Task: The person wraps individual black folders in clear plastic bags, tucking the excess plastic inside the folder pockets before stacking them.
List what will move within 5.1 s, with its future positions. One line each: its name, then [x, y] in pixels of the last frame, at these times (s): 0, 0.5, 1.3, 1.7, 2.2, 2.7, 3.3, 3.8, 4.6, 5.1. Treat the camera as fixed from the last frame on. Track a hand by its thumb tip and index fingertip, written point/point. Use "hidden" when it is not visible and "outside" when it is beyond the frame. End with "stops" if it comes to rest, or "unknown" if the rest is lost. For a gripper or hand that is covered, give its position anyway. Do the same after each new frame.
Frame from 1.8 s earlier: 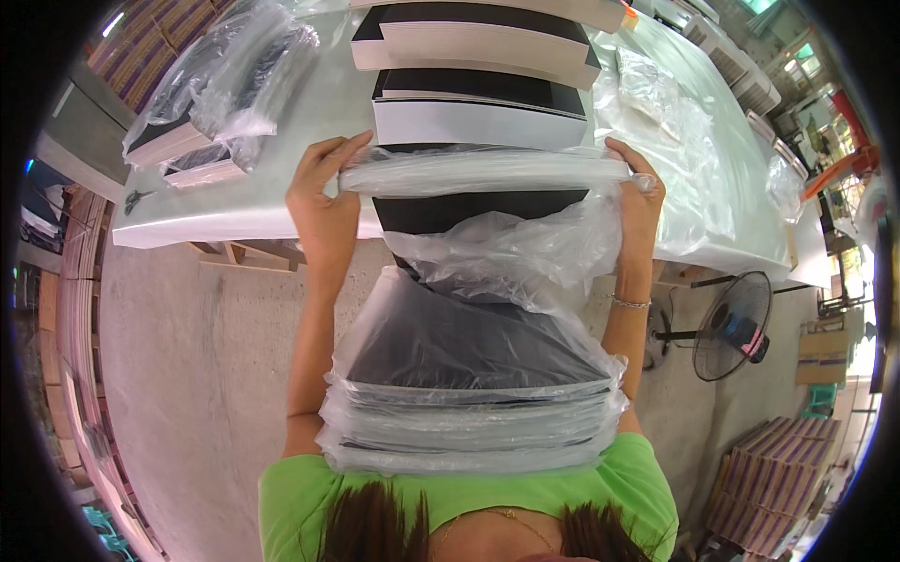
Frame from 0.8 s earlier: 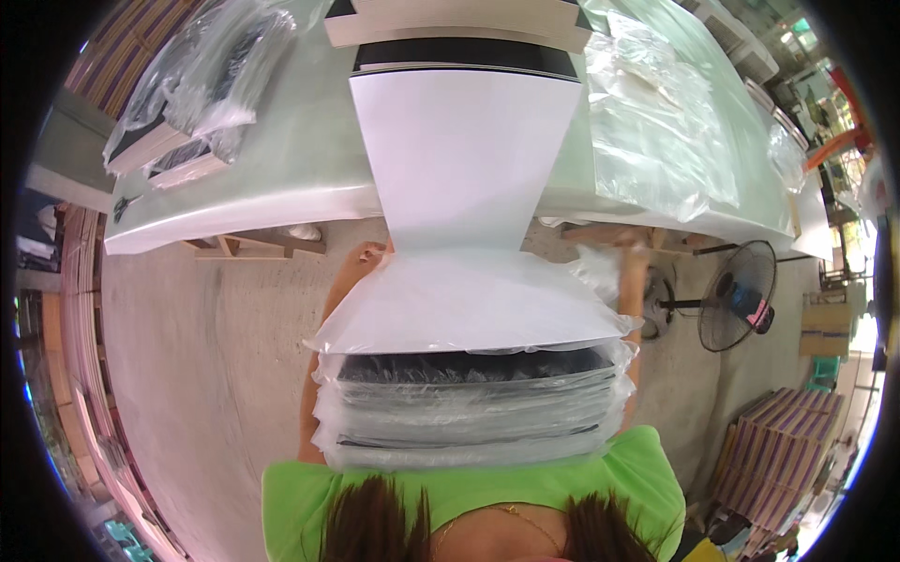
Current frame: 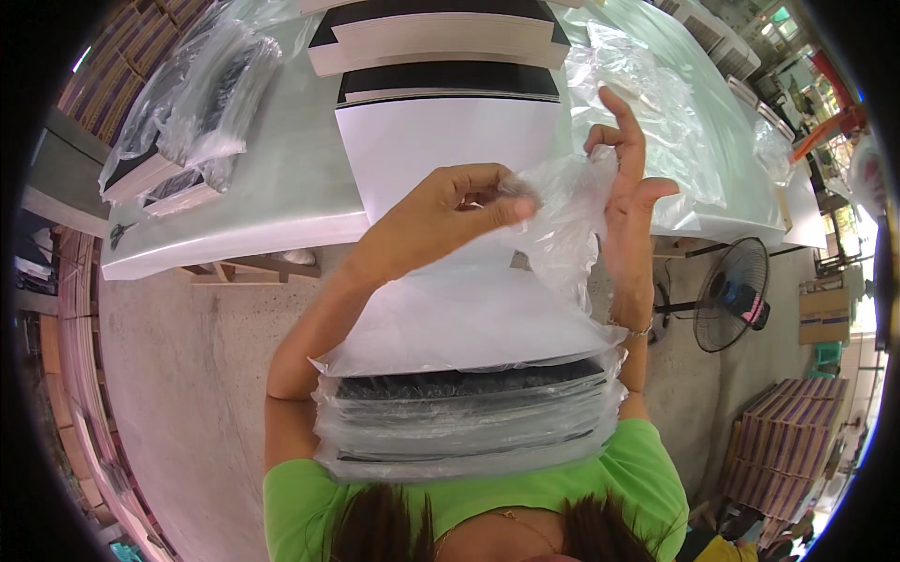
black and white folder: [447, 166] [447, 166] [447, 166] [447, 166] [447, 166] [447, 166] [447, 166] [454, 184] [457, 252] [469, 328]
clear plastic bag: [560, 211] [509, 205] [542, 271] [549, 256] [535, 255] [522, 249] [541, 243] [460, 155] [457, 252] [469, 334]
clear plastic bag: hidden [588, 238] hidden hidden hidden [596, 290] [575, 290] [537, 238] [533, 285] [604, 284]
left hand: [536, 201]/[526, 212] [455, 158]/[477, 173] [513, 231]/[496, 234] [520, 230]/[509, 212] [450, 230]/[487, 242] [395, 242]/[437, 238] [400, 264]/[413, 228] [336, 166]/[352, 101] [334, 254]/[354, 240] [360, 263]/[362, 258]
right hand: [687, 193]/[596, 95] [631, 204]/[622, 186] [553, 232]/[561, 227] [544, 191]/[541, 189] [628, 206]/[595, 223] [650, 231]/[602, 230] [680, 246]/[644, 213] [582, 160]/[584, 139] [569, 236]/[561, 227] [647, 226]/[641, 220]

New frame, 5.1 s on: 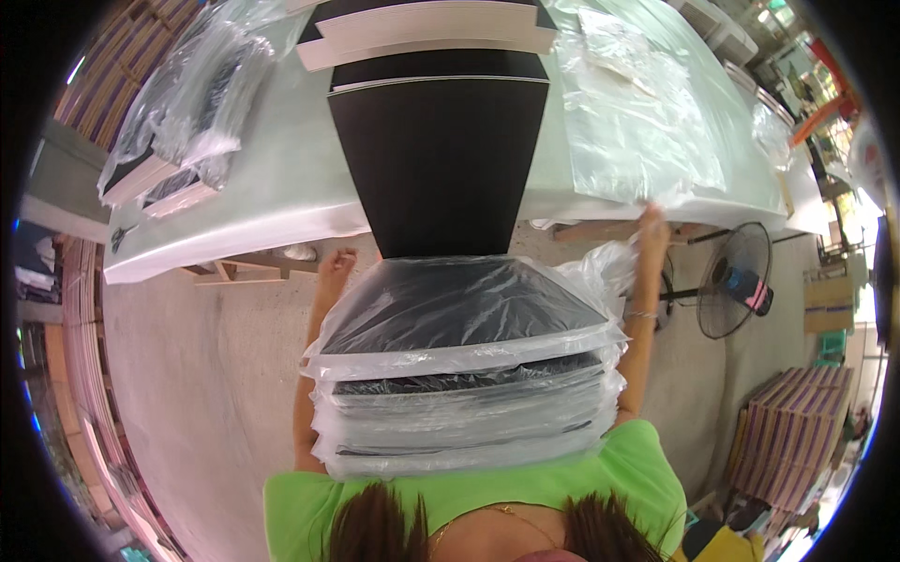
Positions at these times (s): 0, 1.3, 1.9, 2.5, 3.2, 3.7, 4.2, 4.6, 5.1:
black and white folder: [440, 166] [440, 166] [440, 166] [440, 166] [440, 166] [440, 166] [440, 166] [440, 166] [393, 183]
clear plastic bag: [602, 270] [509, 225] [518, 240] [517, 218] [506, 223] [442, 231] [508, 206] [437, 180] [429, 132]
left hand: [356, 256]/[358, 251] [506, 176]/[506, 189] [512, 193]/[507, 196] [456, 165]/[464, 179] [436, 155]/[460, 157] [311, 150]/[349, 139] [368, 217]/[420, 205] [348, 187]/[337, 151] [322, 154]/[329, 92]
right hand: [643, 209]/[637, 204] [581, 166]/[511, 125] [529, 195]/[521, 173] [592, 157]/[590, 143] [596, 215]/[576, 228] [572, 261]/[525, 275] [682, 196]/[651, 146] [593, 199]/[581, 167] [575, 136]/[578, 107]

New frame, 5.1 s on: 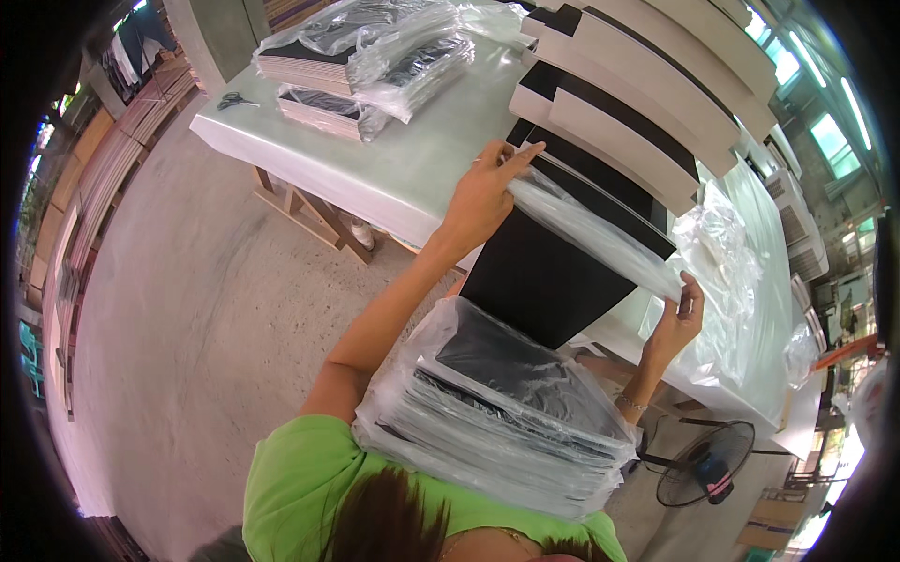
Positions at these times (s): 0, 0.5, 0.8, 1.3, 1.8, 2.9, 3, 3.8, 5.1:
black and white folder: [562, 260] [557, 274] [567, 284] [513, 366] [532, 379] stops
clear plastic bag: [593, 236] [590, 253] [584, 253] [519, 370] [531, 383] stops
clear plastic bag: hidden hidden hidden hidden [696, 300] [693, 296] [695, 297] [618, 334] [552, 323]
left hand: [497, 189]/[540, 150] [496, 206]/[536, 178] [498, 206]/[517, 180] [452, 306]/[464, 299] [451, 291]/[456, 286] [398, 244]/[402, 235] [419, 224]/[423, 215] [544, 241]/[551, 257] [564, 292]/[559, 301]
right hand: [669, 295]/[683, 276] [686, 294]/[695, 272] [684, 312]/[685, 283] [583, 367]/[580, 352] [592, 341]/[595, 336] [710, 285]/[709, 287] [719, 289]/[718, 291] [734, 312]/[726, 293] [570, 310]/[577, 295]

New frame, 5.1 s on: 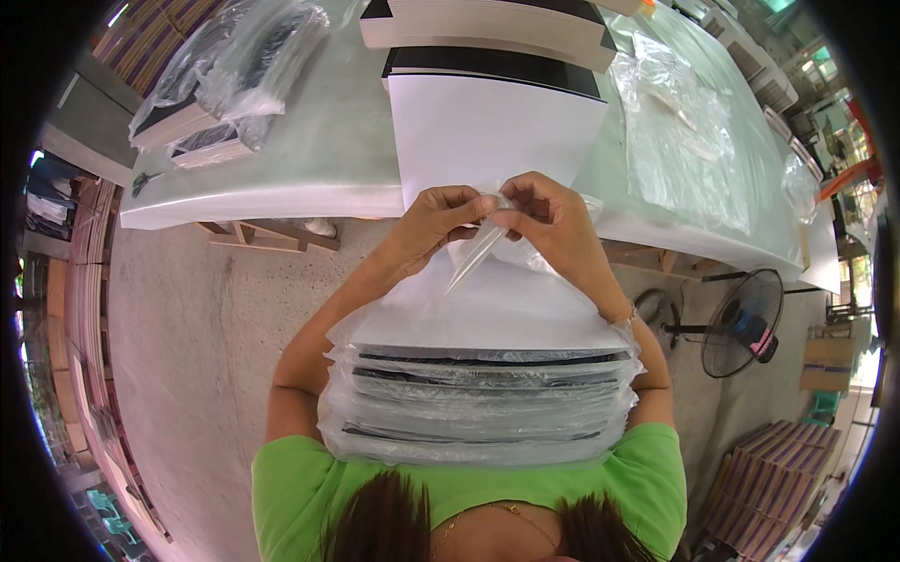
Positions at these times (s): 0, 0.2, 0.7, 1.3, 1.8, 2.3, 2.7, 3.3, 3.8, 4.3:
black and white folder: [489, 148] [489, 148] [489, 148] [489, 148] [489, 148] [489, 148] [489, 148] [489, 148] [489, 148] [490, 168]
clear plastic bag: [492, 239] [507, 230] [511, 241] [489, 273] [506, 263] [560, 255] [586, 243] [617, 250] [514, 206] [495, 122]
clear plastic bag: hidden hidden [686, 283] [595, 255] [573, 274] hidden hidden hidden [654, 286] [561, 230]
left hand: [489, 201]/[493, 213] [466, 188]/[480, 198] [401, 177]/[407, 180] [502, 237]/[493, 236] [470, 202]/[471, 211] [522, 243]/[528, 214] [445, 223]/[482, 252] [449, 233]/[490, 248] [377, 164]/[389, 145] [371, 136]/[396, 80]
right hand: [502, 218]/[506, 198] [546, 208]/[542, 197] [748, 306]/[747, 291] [528, 254]/[522, 220] [536, 224]/[538, 210] [553, 206]/[554, 199] [636, 340]/[638, 315] [615, 234]/[609, 205] [632, 217]/[630, 198] [620, 141]/[616, 105]

